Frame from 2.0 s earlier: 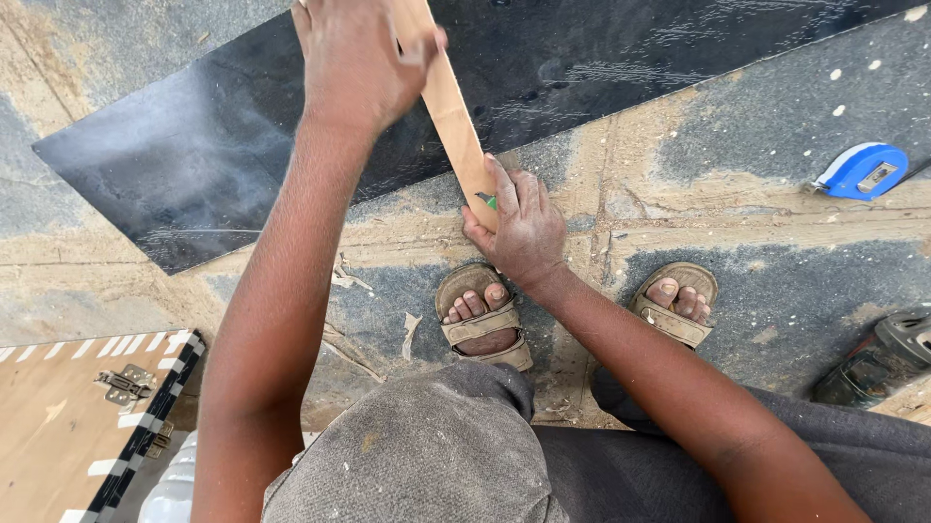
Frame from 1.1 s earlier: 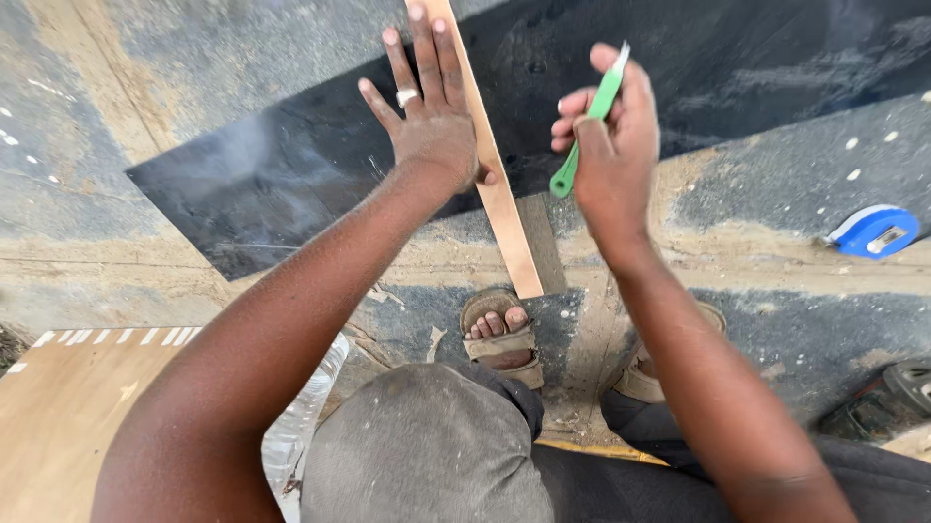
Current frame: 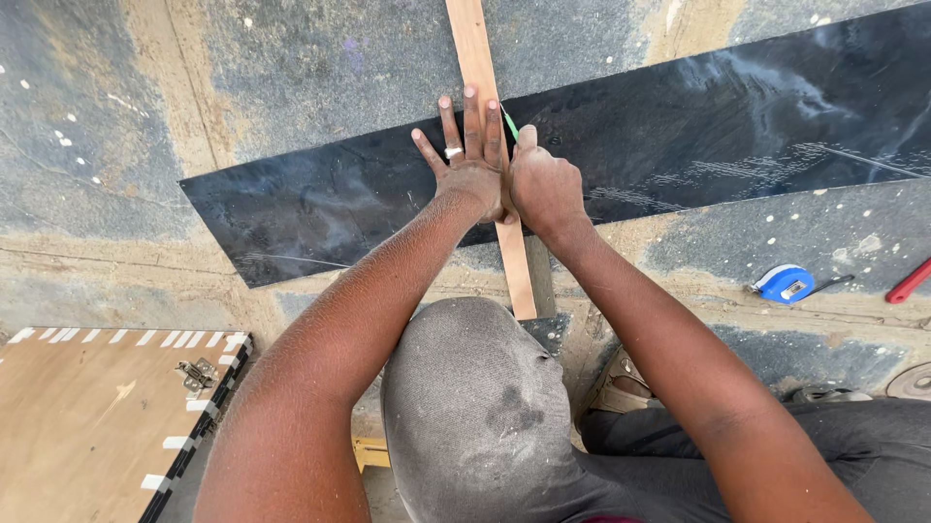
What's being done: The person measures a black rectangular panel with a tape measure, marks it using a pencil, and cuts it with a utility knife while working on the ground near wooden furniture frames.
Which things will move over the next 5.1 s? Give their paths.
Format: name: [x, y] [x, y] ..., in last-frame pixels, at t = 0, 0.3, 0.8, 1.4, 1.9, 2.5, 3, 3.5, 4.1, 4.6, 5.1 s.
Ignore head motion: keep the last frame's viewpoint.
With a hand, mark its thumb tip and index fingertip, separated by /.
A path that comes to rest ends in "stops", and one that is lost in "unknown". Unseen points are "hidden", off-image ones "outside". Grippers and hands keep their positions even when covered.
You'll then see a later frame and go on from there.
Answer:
long wooden strip: [482, 87] [482, 87] [487, 94] [493, 91] [493, 93] [491, 92] [495, 119] [496, 102] [494, 95] stops
green utility knife: [512, 128] [510, 126] [519, 164] [556, 224] [521, 120] [537, 255] [533, 266] [531, 144] [519, 118] [523, 123] [571, 177]
right hand: [515, 151]/[529, 151] [513, 154]/[526, 145] [504, 203]/[534, 192] [555, 243]/[561, 242] [524, 144]/[536, 136] [539, 274]/[549, 256] [535, 278]/[543, 278] [533, 162]/[544, 163] [521, 148]/[536, 136] [522, 148]/[538, 137] [576, 193]/[590, 193]

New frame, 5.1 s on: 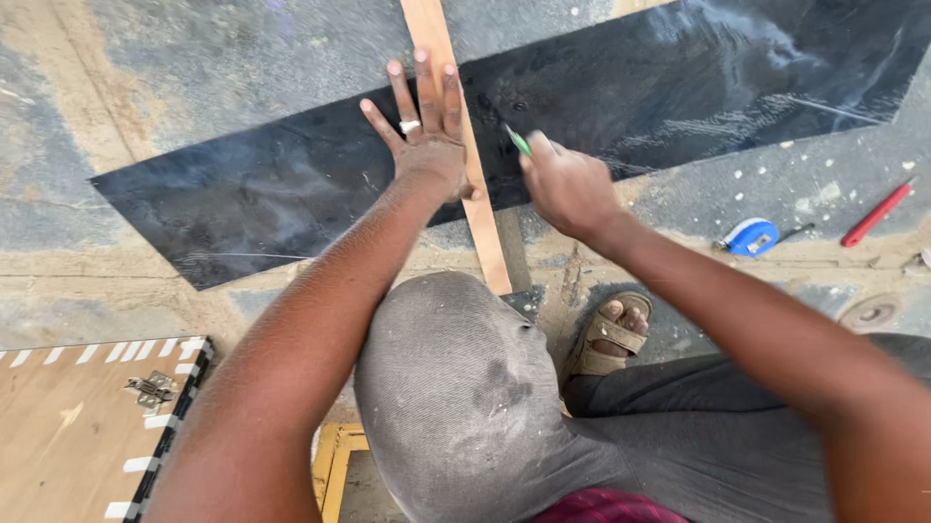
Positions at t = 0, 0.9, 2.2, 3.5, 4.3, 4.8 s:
long wooden strip: [435, 55] [418, 67] [426, 67] [438, 75] [436, 65] [416, 53]
green utility knife: [519, 142] [665, 304] stops
red utility knife: [877, 214] [868, 202] [453, 93] [478, 152] [516, 252] [525, 241]
black marbled laminate panel: [567, 102] [567, 102] [567, 102] [567, 102] [567, 102] [690, 92]
left hand: [474, 191]/[441, 63] [467, 192]/[422, 69] [468, 200]/[433, 78] [471, 176]/[443, 78] [475, 199]/[436, 77] [467, 199]/[426, 76]
right hand: [525, 158]/[539, 158] [844, 172]/[851, 178] [461, 111]/[474, 108] [471, 185]/[493, 171] [516, 260]/[535, 245] [733, 124]/[718, 131]

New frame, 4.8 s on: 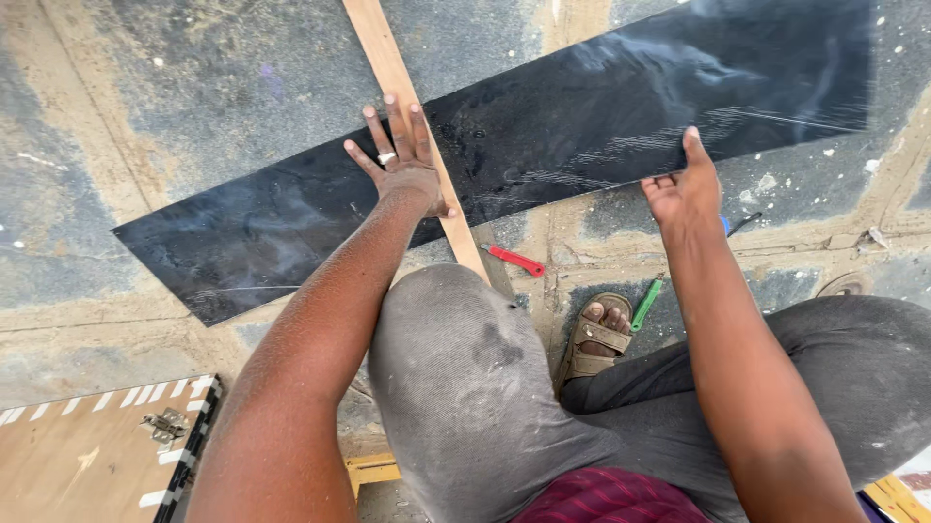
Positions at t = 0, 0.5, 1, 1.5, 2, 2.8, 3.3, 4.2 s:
long wooden strip: [400, 90] [382, 77] [417, 82] [470, 52] stops
blue tape measure: [724, 225] [724, 225] [724, 225] [724, 225] [724, 225] [724, 225] [724, 225] [652, 236]
black marbled laminate panel: [647, 102] [696, 83] [645, 90] [646, 70] [659, 86] [728, 86] [787, 76] [769, 90]
black laminate offcut: hidden [250, 238] [275, 216] [336, 171] stops
left hand: [456, 215]/[410, 109] [453, 208]/[406, 106] [455, 204]/[409, 90] [493, 92]/[475, 57] [514, 95]/[507, 77] [617, 186]/[583, 197] [653, 116]/[638, 101] [709, 286]/[720, 207]
right hand: [690, 126]/[681, 133] [723, 154]/[729, 161] [741, 212]/[759, 172] [710, 196]/[731, 161] [708, 196]/[726, 169] [838, 175]/[836, 163] [888, 130]/[894, 116] [705, 206]/[697, 206]

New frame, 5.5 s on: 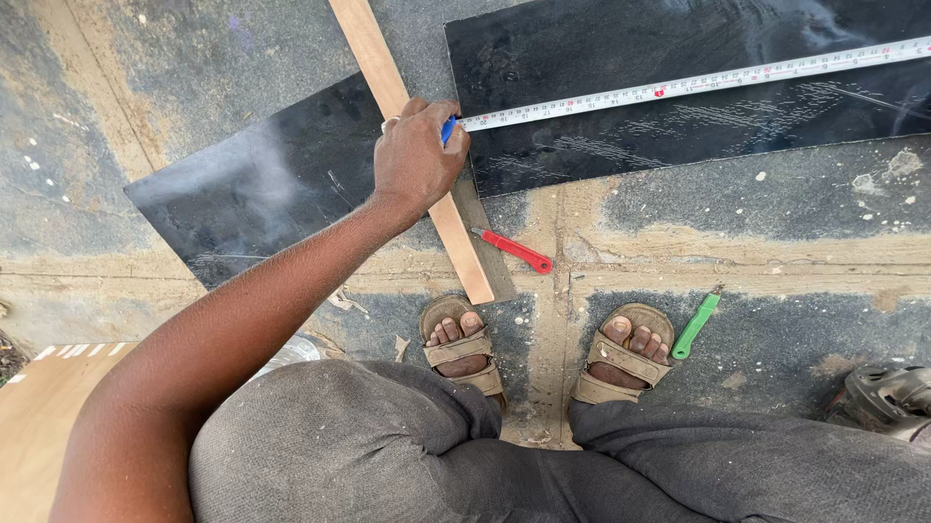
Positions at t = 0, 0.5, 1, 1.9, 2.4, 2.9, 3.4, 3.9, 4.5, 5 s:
blue tape measure: [449, 131] [446, 151] [458, 152] [393, 282] [369, 295] stops
black marbled laminate panel: [698, 80] [698, 80] [660, 73] [735, 30] [774, 8] stops
black laminate offcut: [262, 182] [262, 182] [262, 182] [262, 182] [239, 188] [211, 245] [174, 270] hidden hidden hidden
left hand: [460, 132]/[452, 115] [457, 150]/[429, 110] [478, 146]/[465, 133] [422, 272]/[399, 235] [348, 186]/[271, 90] [260, 134]/[233, 110] [199, 118]/[197, 75] [487, 119]/outside outside [316, 126]/[291, 33]

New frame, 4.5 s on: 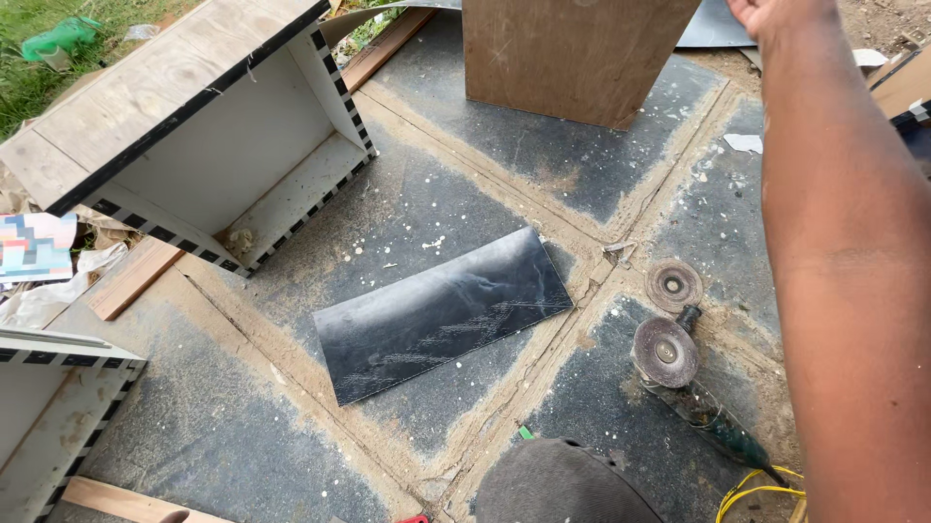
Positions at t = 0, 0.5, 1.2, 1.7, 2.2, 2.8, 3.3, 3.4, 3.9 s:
black marbled laminate panel: [444, 312] [444, 312] [456, 319] [452, 329] [399, 311] stops
left hand: [235, 511]/[223, 484] outside outside outside outside [205, 514]/[191, 515] outside [123, 493]/[128, 482] [63, 204]/[69, 206]
right hand: outside [508, 300]/[509, 282] [529, 307]/[559, 274] [532, 309]/[550, 285] outside [371, 298]/[368, 289] [502, 264]/[496, 249] [486, 244]/[482, 228] [359, 63]/[356, 53]

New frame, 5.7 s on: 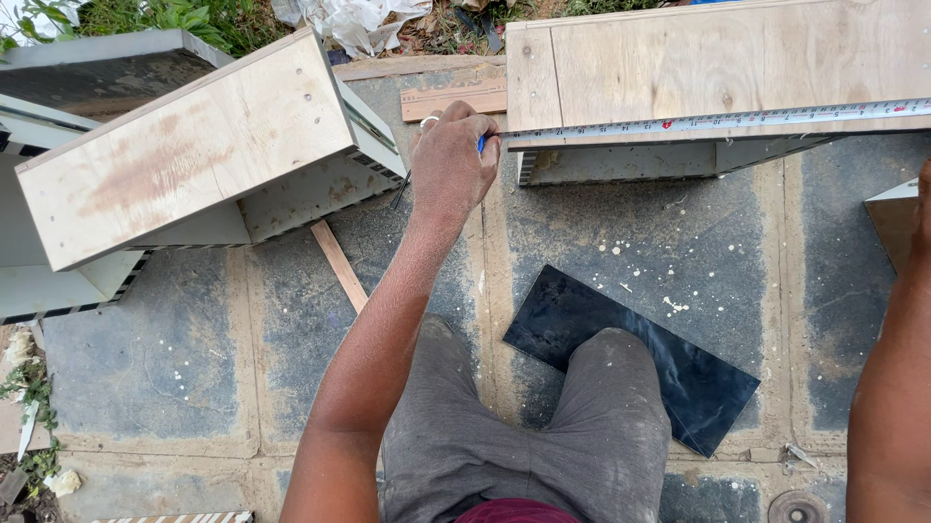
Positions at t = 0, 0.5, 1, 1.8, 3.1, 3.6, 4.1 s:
long wooden strip: [354, 291] [354, 291] [354, 291] [354, 291] [354, 291] [354, 291] [449, 359]
blue tape measure: [482, 144] [491, 60] [486, 43] [469, 145] [341, 454] [420, 432] hidden
black marbled laminate panel: [618, 320] [618, 320] [618, 320] [618, 320] [692, 337] [668, 315] [641, 289]
left hand: [495, 139]/[490, 134] [510, 58]/[506, 53] [494, 37]/[487, 40] [485, 144]/[478, 145] [332, 435]/[335, 430] [431, 431]/[404, 409] [484, 419]/[461, 403]

